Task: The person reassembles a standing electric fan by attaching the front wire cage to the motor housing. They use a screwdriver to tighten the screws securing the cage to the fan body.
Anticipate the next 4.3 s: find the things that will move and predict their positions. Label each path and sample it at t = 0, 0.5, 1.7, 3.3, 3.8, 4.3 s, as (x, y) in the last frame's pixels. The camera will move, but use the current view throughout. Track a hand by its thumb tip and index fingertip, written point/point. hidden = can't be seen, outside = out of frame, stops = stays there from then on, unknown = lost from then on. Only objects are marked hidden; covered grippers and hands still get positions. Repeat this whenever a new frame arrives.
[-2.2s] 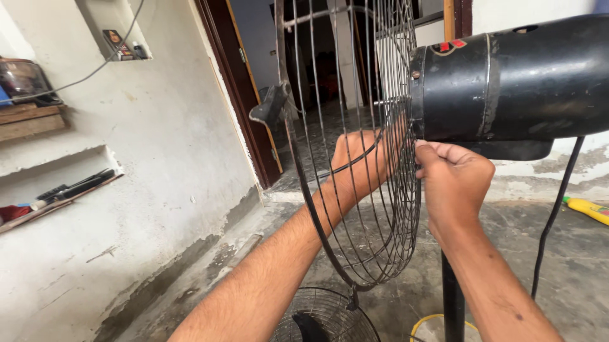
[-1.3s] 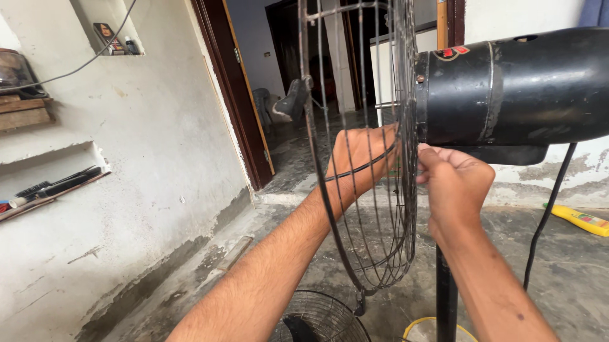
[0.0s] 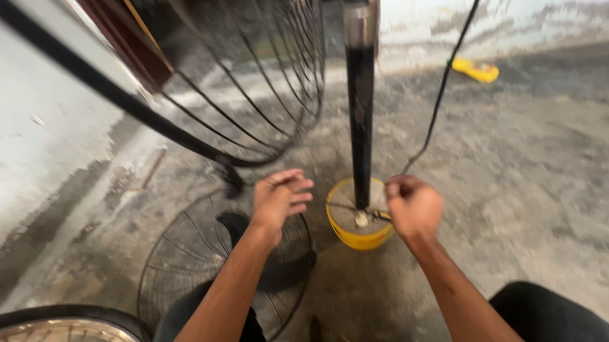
yellow and black screwdriver: (366, 211) (366, 211) (401, 188) hidden hidden (355, 93)
left hand: (298, 177)/(300, 171) (348, 207)/(350, 202) (372, 136)/(366, 117) outside outside outside
right hand: (391, 183)/(392, 181) (389, 223)/(385, 212) (398, 194)/(400, 192) unknown

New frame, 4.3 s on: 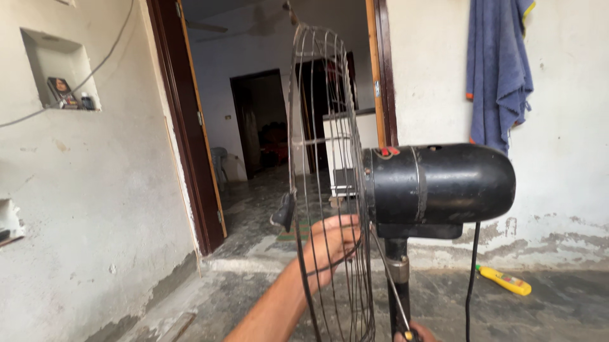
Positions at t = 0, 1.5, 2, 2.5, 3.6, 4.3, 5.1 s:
yellow and black screwdriver: (398, 304) (390, 304) (392, 304) (394, 304) (396, 320) (388, 315) (395, 317)

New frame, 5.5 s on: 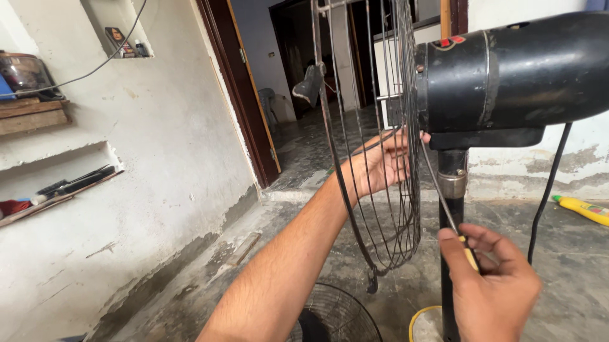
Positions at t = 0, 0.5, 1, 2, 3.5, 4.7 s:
yellow and black screwdriver: (452, 222) (450, 216) (455, 221) (472, 213) (466, 207) (462, 214)
right hand: (448, 235)/(462, 228) (448, 236)/(462, 226) (454, 236)/(466, 225) (482, 226)/(486, 225) (464, 227)/(476, 223) (461, 231)/(475, 226)

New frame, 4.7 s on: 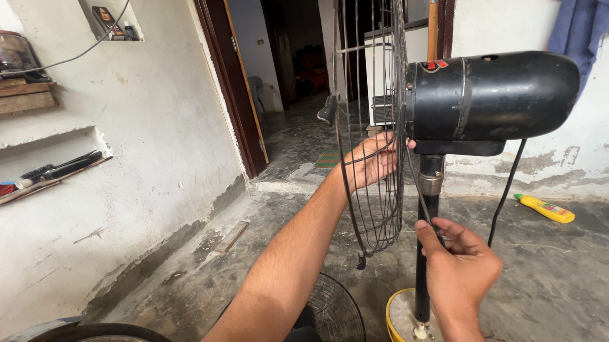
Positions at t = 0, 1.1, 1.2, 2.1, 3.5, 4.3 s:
yellow and black screwdriver: (425, 211) (434, 210) (433, 211) (427, 218) (424, 219) (427, 223)
left hand: (394, 137)/(396, 138) (391, 142)/(384, 133) (390, 144)/(385, 134) (406, 143)/(400, 136) (409, 146)/(399, 140) (407, 151)/(400, 147)
right hand: (423, 224)/(435, 221) (429, 228)/(444, 219) (430, 229)/(445, 220) (425, 231)/(432, 225) (422, 229)/(431, 226) (427, 236)/(434, 227)

